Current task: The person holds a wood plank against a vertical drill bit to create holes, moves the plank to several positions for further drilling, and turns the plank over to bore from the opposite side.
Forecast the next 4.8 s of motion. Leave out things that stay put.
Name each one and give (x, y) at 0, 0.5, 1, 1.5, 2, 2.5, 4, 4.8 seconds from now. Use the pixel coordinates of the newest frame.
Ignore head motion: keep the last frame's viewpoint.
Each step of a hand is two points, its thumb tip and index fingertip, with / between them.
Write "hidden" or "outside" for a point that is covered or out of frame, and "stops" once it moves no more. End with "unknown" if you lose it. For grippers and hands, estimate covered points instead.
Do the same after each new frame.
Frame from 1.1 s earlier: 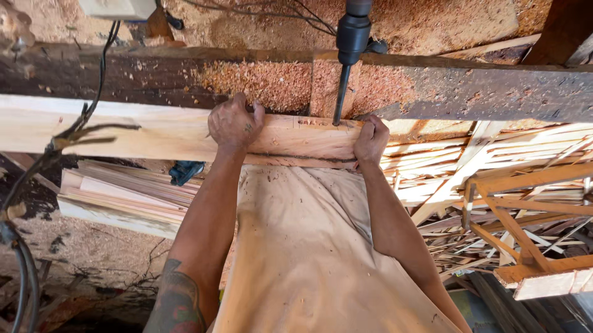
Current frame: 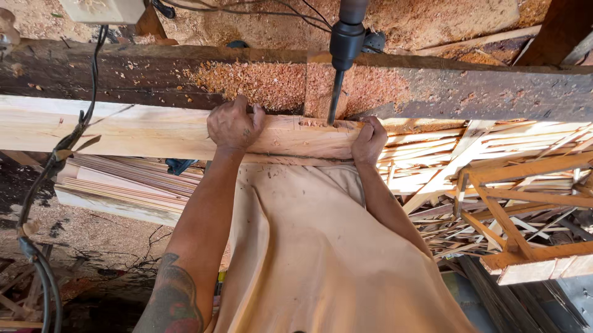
left hand: (255, 106)/(245, 112) (254, 106)/(245, 112) (252, 106)/(242, 112) (250, 105)/(241, 110) (248, 102)/(239, 109) (246, 97)/(236, 105) (252, 99)/(237, 99) (243, 98)/(234, 102)
right hand: (369, 125)/(362, 122) (369, 126)/(362, 122) (370, 124)/(363, 122) (371, 123)/(364, 120) (373, 120)/(366, 116) (374, 113)/(366, 111) (370, 111)/(363, 115) (366, 114)/(359, 115)

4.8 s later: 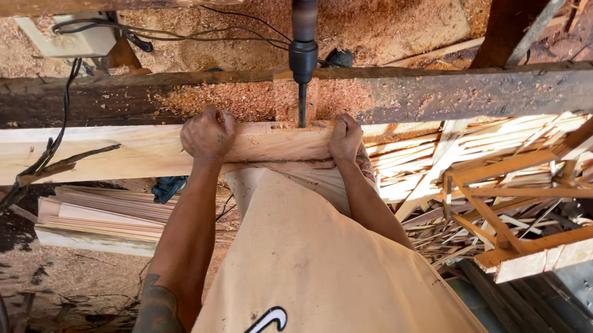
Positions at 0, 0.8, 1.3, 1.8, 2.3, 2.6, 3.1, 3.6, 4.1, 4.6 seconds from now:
long pale wooden plank: (167, 151) (168, 158) (170, 157) (165, 149) (160, 152) (160, 152) (160, 149) (153, 148) (160, 159) (151, 159)
left hand: (223, 113)/(215, 118) (237, 115)/(226, 119) (236, 117)/(228, 125) (227, 102)/(218, 110) (233, 113)/(226, 123) (235, 114)/(227, 124) (233, 112)/(225, 118) (232, 106)/(223, 114) (239, 117)/(231, 123) (235, 109)/(224, 117)
right hand: (343, 119)/(337, 121) (349, 120)/(341, 120) (352, 127)/(344, 125) (356, 105)/(347, 106) (352, 125)/(346, 124) (350, 127)/(343, 126) (353, 121)/(346, 119) (358, 113)/(350, 114) (355, 125)/(349, 123) (355, 106)/(349, 106)

